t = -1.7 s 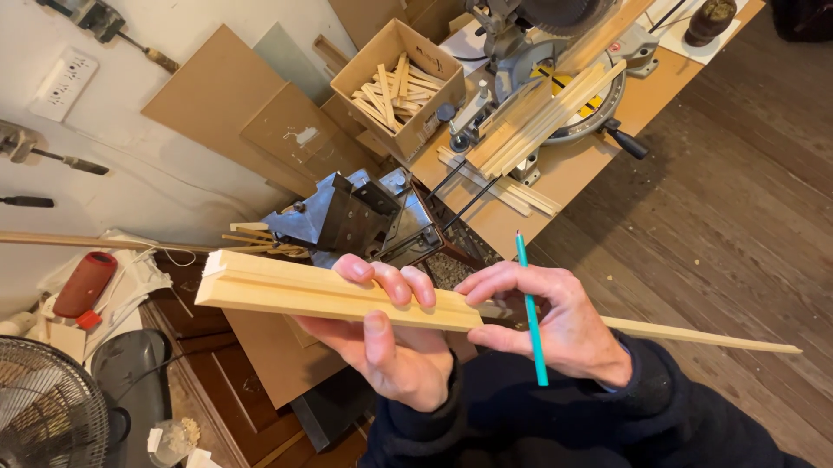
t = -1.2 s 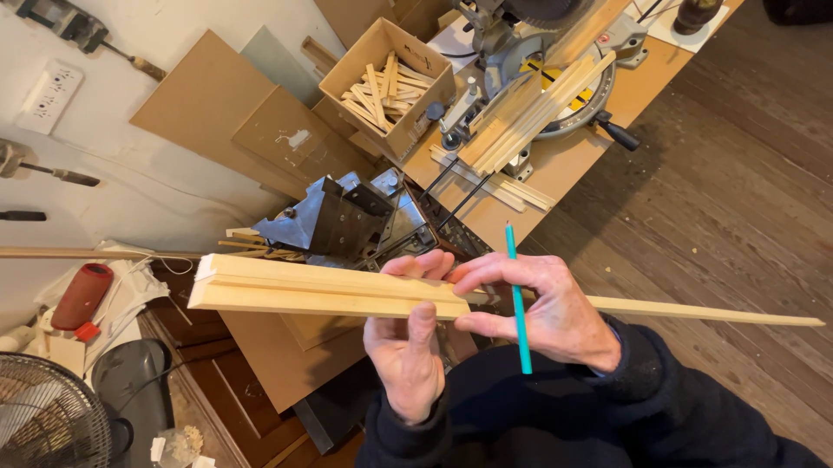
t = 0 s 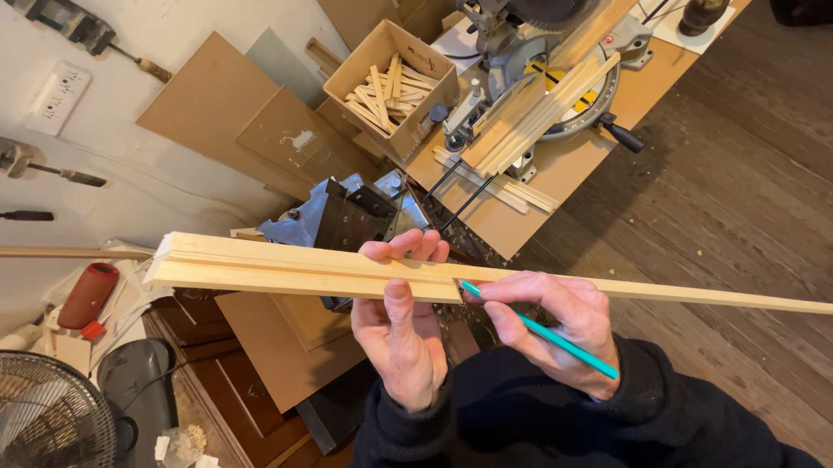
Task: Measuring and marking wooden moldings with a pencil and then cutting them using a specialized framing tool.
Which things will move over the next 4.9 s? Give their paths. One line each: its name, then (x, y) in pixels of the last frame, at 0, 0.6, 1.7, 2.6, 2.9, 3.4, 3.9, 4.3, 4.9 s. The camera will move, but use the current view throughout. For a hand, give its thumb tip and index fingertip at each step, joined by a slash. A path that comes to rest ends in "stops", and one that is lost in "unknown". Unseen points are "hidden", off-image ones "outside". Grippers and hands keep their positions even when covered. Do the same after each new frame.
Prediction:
teal pencil: (539, 330) (535, 322) (671, 278) (643, 238) (545, 281) (441, 249) (453, 224) (479, 234) hidden
long wooden molding: (521, 281) (523, 279) (638, 259) (614, 236) (469, 274) (409, 251) (419, 209) (442, 210) (483, 192)
short wooden molding piece: (302, 282) (310, 273) (470, 216) (435, 203) stops
left hand: (396, 283)/(387, 242) (401, 275)/(389, 237) (486, 225)/(489, 220) (512, 248)/(510, 239) (333, 309)/(326, 292) (313, 300)/(312, 289) (331, 284)/(330, 274) (347, 290)/(343, 278) (344, 288)/(340, 279)
right hand: (489, 306)/(492, 292) (486, 305)/(487, 286) (646, 267)/(640, 260) (614, 234)/(606, 226) (522, 286)/(515, 274) (428, 259)/(425, 251) (439, 227)/(436, 218) (471, 233)/(464, 221) (507, 245)/(504, 243)

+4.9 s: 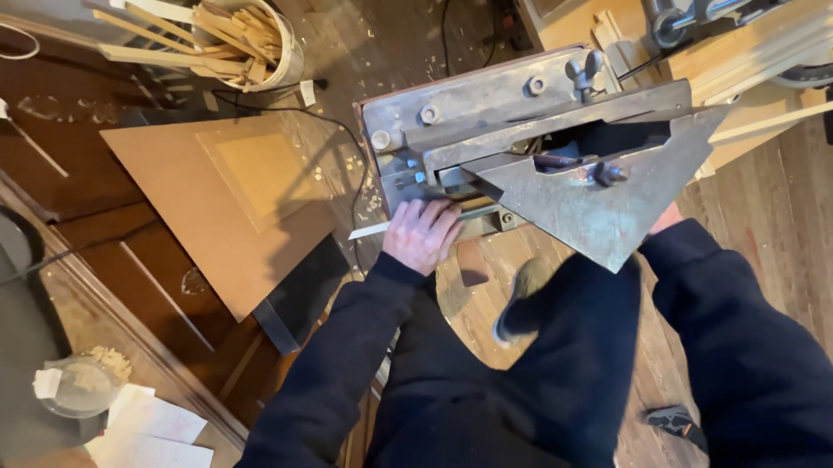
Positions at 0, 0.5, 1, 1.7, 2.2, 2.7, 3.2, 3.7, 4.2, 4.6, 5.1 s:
teal pencil: hidden hidden (609, 226) (600, 215) (598, 215) (587, 201) (592, 191) (652, 199) outside (828, 172) (742, 154)
long wooden molding: (729, 135) (743, 129) (689, 144) (669, 147) (672, 152) (769, 137) (766, 146) (789, 146) outside outside (800, 89)
right hand: (621, 186)/(610, 179) (629, 179)/(598, 183) (595, 192)/(601, 186) (590, 196)/(586, 183) (591, 195)/(583, 183) (564, 207)/(563, 188) (568, 198)/(577, 182) (639, 201)/(638, 190) (821, 214)/(822, 207) (813, 165)/(821, 163) (730, 153)/(735, 148)

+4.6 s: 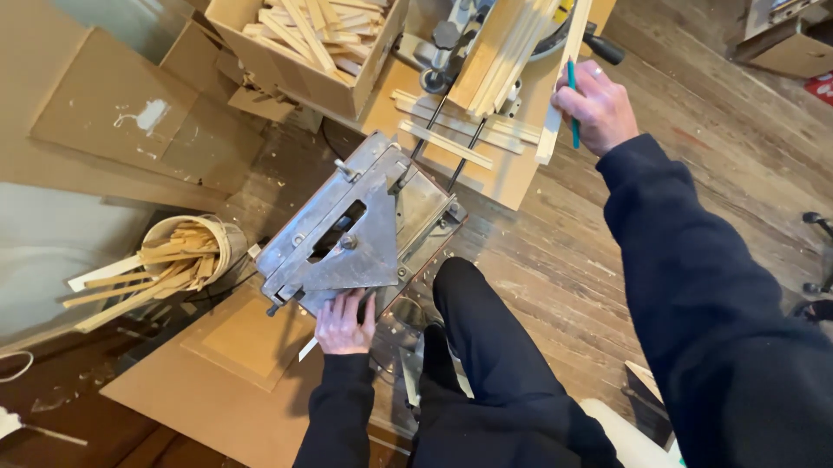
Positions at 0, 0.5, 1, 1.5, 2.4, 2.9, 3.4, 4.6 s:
teal pencil: (573, 103) (542, 113) (529, 161) (503, 173) (469, 189) hidden hidden hidden
long wooden molding: (577, 32) (543, 49) (517, 63) (510, 73) stops
short wooden molding piece: (321, 331) (322, 334) (324, 333) (336, 328) stops
right hand: (563, 104)/(562, 102) (535, 116)/(534, 113) (512, 167)/(509, 159) (447, 182)/(448, 179) (452, 187)/(461, 181) (457, 182)/(461, 173) (467, 171)/(458, 169) (492, 161)/(469, 163)

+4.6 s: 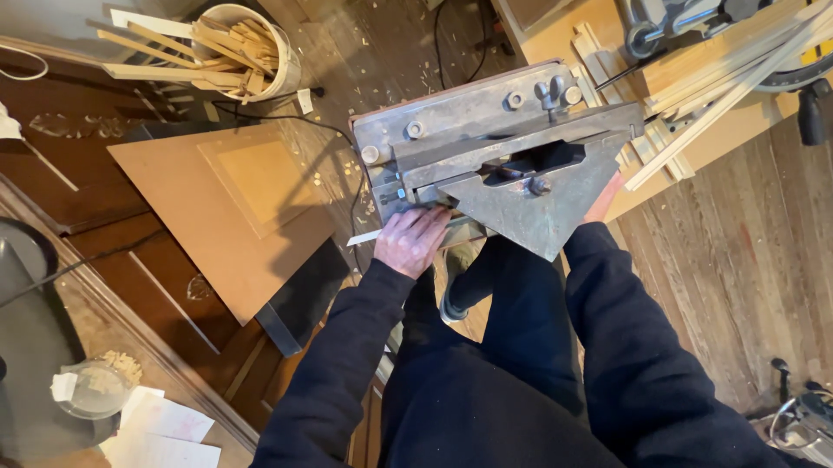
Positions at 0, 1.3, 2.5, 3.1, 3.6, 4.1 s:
teal pencil: hidden hidden hidden (569, 156) (613, 129) (704, 181)
short wooden molding piece: (594, 95) (594, 95) (594, 95) (594, 95) (595, 112) (683, 143)
short wooden molding piece: (401, 229) (400, 229) (401, 228) (384, 221) (383, 279) (455, 382)
left hand: (442, 228)/(446, 210) (443, 227)/(447, 211) (445, 227)/(449, 208) (443, 226)/(440, 206) (403, 280)/(412, 271) (450, 361)/(442, 333)
right hand: (618, 165)/(593, 152) (621, 165)/(593, 151) (584, 144)/(583, 135) (562, 132)/(562, 135) (582, 132)/(611, 114) (665, 160)/(680, 156)

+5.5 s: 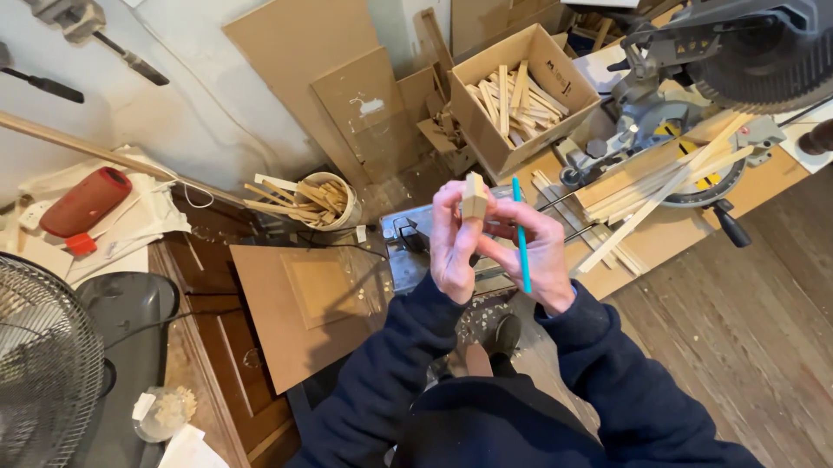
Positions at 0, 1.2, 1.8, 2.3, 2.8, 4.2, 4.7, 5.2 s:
teal pencil: (521, 235) (513, 257) (604, 202) (569, 94) (637, 131) (819, 309) (786, 350) (691, 396)
long wooden molding: (670, 189) (670, 189) (670, 189) (670, 189) (670, 189) (830, 201) outside (671, 390)
short wooden molding piece: (479, 202) (454, 216) (568, 183) (541, 82) (597, 78) (779, 272) (712, 357) (637, 399)
short wooden molding piece: (469, 202) (444, 210) (560, 183) (535, 82) hidden hidden hidden hidden
left hand: (472, 219)/(472, 189) (450, 215)/(451, 180) (385, 271)/(374, 231) (365, 351)/(363, 326) (484, 323)/(482, 287) (645, 298)/(644, 277) (614, 311)/(650, 283) (567, 344)/(571, 306)
right hand: (474, 239)/(479, 201) (463, 257)/(464, 228) (563, 201)/(563, 194) (539, 93)/(545, 89) (594, 122)/(617, 100) (772, 291)/(808, 274) (755, 350)/(744, 324) (657, 398)/(657, 381)

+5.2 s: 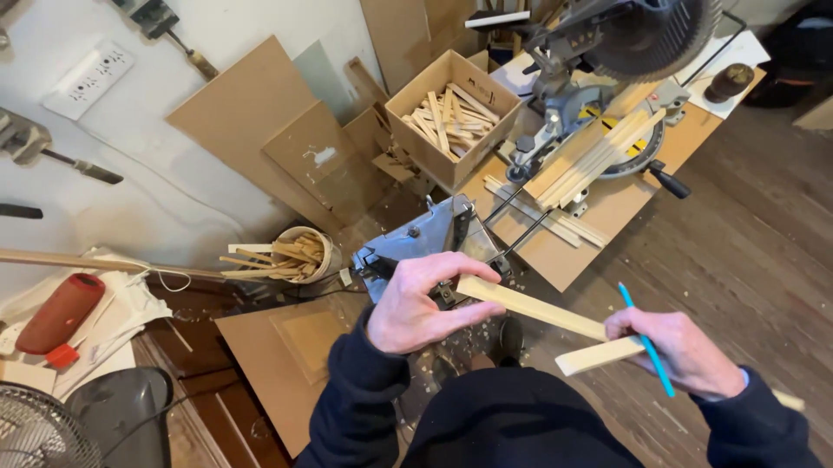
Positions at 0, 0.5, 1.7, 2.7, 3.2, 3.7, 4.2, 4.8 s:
teal pencil: (647, 339) (637, 350) (652, 266) (622, 285) (566, 327) (589, 389) (598, 398) (603, 400)
long wooden molding: (625, 338) (604, 346) (547, 357) (535, 350) (490, 291) (479, 316) (481, 331) (486, 337)
short wooden molding piece: (601, 355) (600, 359) (566, 241) (548, 291) (496, 287) (506, 343) (510, 360) (513, 364)
left hand: (496, 312)/(492, 278) (496, 293)/(483, 233) (450, 242)/(472, 231) (449, 252)/(480, 228) (463, 275)/(495, 255) (484, 323)/(504, 323) (488, 351)/(509, 343) (493, 357)/(514, 349)
right hand: (620, 350)/(614, 333) (612, 370)/(607, 352) (593, 271)/(590, 248) (551, 294)/(576, 284) (501, 312)/(518, 291) (506, 361)/(538, 354) (508, 382)/(545, 370) (512, 389)/(548, 372)

